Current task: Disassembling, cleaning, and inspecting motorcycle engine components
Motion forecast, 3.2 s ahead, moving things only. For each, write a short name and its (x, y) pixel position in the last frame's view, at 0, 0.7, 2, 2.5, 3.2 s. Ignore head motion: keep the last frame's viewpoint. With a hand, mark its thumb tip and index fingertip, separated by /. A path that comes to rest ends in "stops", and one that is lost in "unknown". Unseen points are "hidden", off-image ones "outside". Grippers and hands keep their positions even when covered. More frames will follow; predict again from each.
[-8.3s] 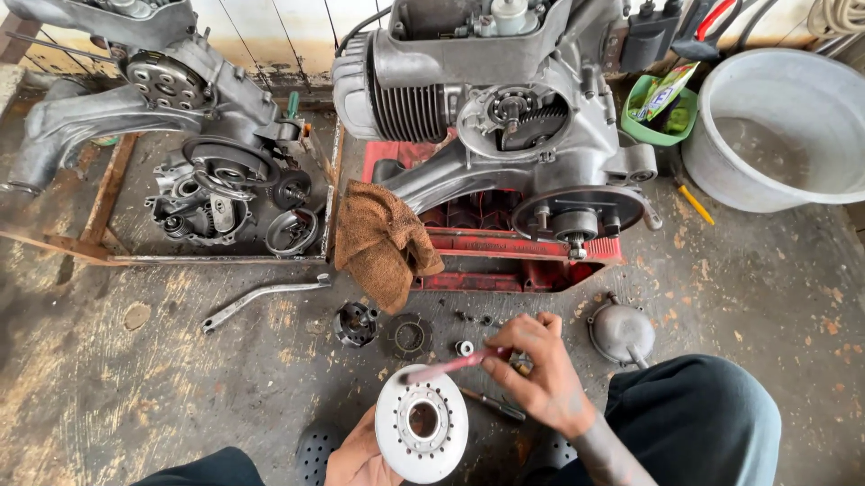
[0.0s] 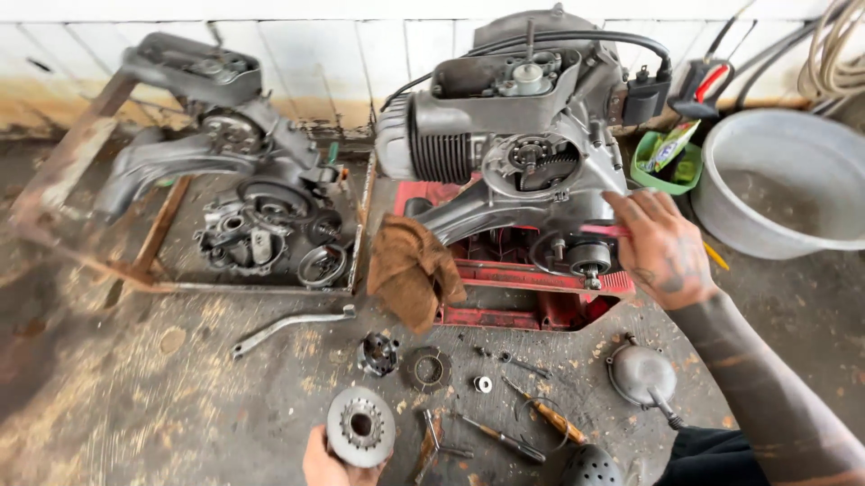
round metal clutch plate with gear: (361, 425) (438, 353) (460, 357) (466, 366) (468, 364)
pink toothbrush: (601, 229) (503, 353) (512, 371) hidden hidden
left hand: (325, 428)/(341, 414) (407, 354)/(439, 341) (459, 385)/(457, 330) (463, 393)/(463, 338) (464, 393)/(463, 337)
right hand: (623, 231)/(605, 192) (523, 384)/(516, 383) (509, 385)/(512, 370) (523, 386)/(517, 369) (536, 365)/(528, 399)

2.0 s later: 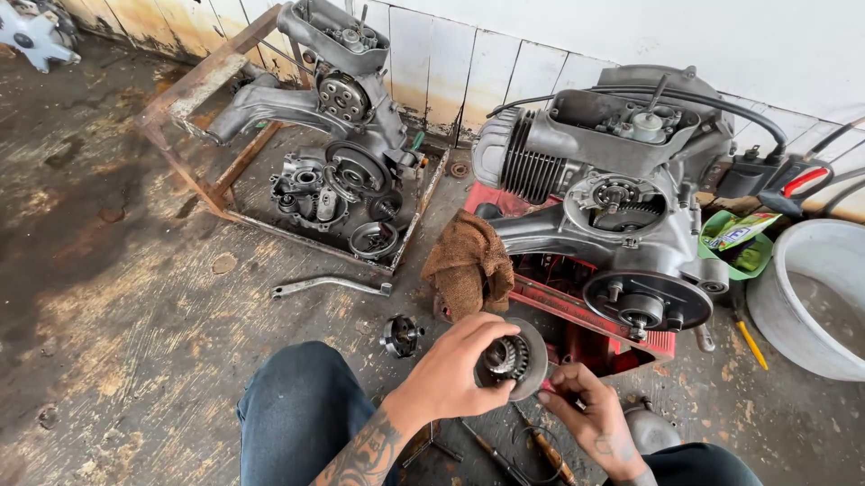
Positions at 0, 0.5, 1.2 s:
right hand: (542, 399)/(548, 385) (551, 404)/(547, 387) (569, 387)/(552, 419)

